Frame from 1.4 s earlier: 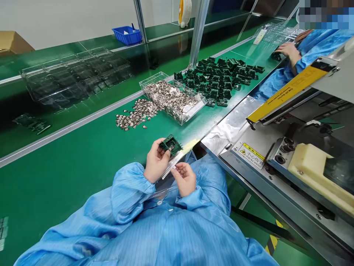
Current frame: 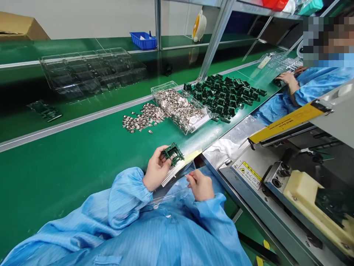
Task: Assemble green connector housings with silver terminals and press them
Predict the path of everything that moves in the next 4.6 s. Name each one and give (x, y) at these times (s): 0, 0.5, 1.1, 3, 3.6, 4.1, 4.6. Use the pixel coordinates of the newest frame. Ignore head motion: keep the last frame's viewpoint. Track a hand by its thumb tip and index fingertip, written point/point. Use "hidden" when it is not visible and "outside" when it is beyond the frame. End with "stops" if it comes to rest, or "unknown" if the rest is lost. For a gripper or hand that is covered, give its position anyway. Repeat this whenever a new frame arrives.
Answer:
green connector housing: (173, 154) (182, 164) (198, 174) (339, 204) stops
green connector housing: (334, 205) (334, 205) (334, 205) (217, 168) (223, 125) (216, 126) (216, 126)
green connector housing: (45, 111) (45, 111) (45, 111) (45, 111) (45, 111) (57, 100) (106, 141)
left hand: (174, 159)/(170, 149) (179, 168)/(178, 157) (197, 180)/(201, 168) (227, 179)/(236, 165) (229, 115)/(230, 100) (73, 102)/(59, 97) (117, 148)/(106, 133)
right hand: (187, 175)/(186, 177) (183, 166)/(183, 168) (201, 188)/(213, 161) unknown

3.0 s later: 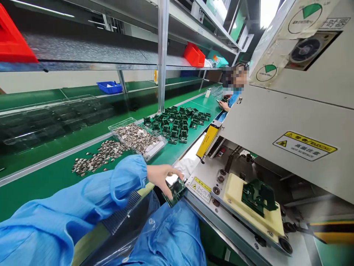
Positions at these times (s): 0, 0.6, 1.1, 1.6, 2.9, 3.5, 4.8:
green connector housing: (175, 189) (176, 146) (171, 148) stops
green connector housing: outside outside outside (37, 194) (110, 197) (113, 204) (123, 191)
left hand: (171, 199)/(182, 181) (173, 138)/(171, 126) (5, 155)/outside (52, 198)/(41, 184) (108, 202)/(109, 190) (112, 207)/(113, 195) (121, 197)/(124, 185)

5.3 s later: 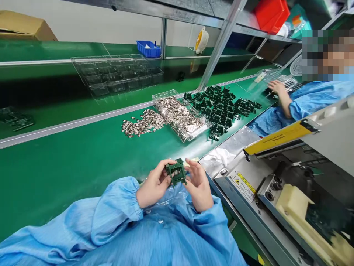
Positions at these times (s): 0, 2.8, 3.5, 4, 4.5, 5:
green connector housing: (324, 225) (212, 145) hidden hidden hidden hidden
green connector housing: (15, 118) (15, 118) (32, 108) (101, 152) (112, 162) (151, 155)
left hand: (176, 175)/(177, 166) (206, 149)/(208, 139) (48, 109)/(22, 103) (109, 153)/(92, 141) (115, 169)/(105, 151) (153, 163)/(146, 150)
right hand: (181, 180)/(190, 165) (206, 154)/(224, 146) (207, 122)/(227, 117) (142, 131)/(140, 132) (138, 142)/(136, 142) (164, 159)/(166, 155)

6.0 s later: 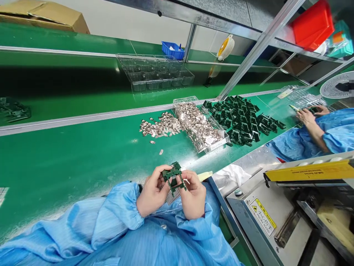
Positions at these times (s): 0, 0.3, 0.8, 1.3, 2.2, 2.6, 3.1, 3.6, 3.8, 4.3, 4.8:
green connector housing: (174, 177) (176, 182) (185, 179) (179, 164) (208, 178) (209, 177) (208, 179) (205, 184) (208, 188) outside outside
sheet of small silver strips: (174, 194) (174, 194) (174, 194) (188, 190) (182, 191) (187, 193) (189, 193) (182, 179) stops
left hand: (172, 180)/(171, 169) (173, 183)/(173, 173) (179, 175)/(177, 164) (178, 162)/(169, 153) (199, 176)/(193, 162) (200, 176)/(193, 164) (199, 177)/(195, 167) (197, 184)/(197, 173) (196, 188)/(199, 178) (282, 265)/(303, 248) outside
right hand: (178, 177)/(178, 179) (177, 181)/(180, 183) (201, 195)/(194, 195) (188, 195)/(185, 190) (189, 196)/(182, 201) (190, 197)/(184, 201) (202, 196)/(201, 197) (200, 183)/(200, 185) (201, 185)/(203, 189) outside outside

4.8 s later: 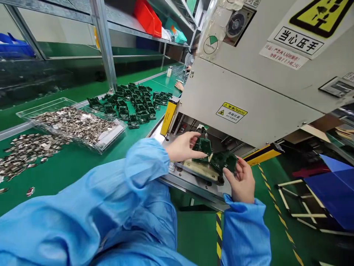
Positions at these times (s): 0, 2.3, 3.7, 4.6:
right hand: (223, 169)/(234, 159) (112, 175)/(116, 173) (36, 181)/(35, 183) (47, 205)/(48, 208)

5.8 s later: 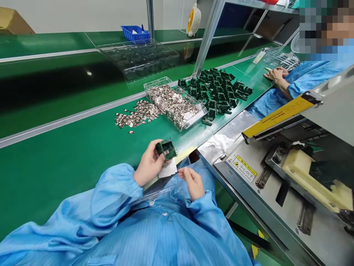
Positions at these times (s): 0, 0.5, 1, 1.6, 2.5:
green connector housing: (166, 150) (177, 150) (178, 149) (174, 150) (194, 167)
sheet of small silver strips: (168, 168) (167, 169) (168, 169) (165, 159) (165, 159)
left hand: (168, 153)/(165, 143) (173, 153)/(176, 143) (172, 152)/(176, 142) (173, 153)/(172, 143) (188, 169)/(193, 157)
right hand: (185, 167)/(179, 171) (175, 171)/(173, 176) (173, 172)/(172, 179) (185, 159)/(183, 159) (193, 179)/(203, 152)

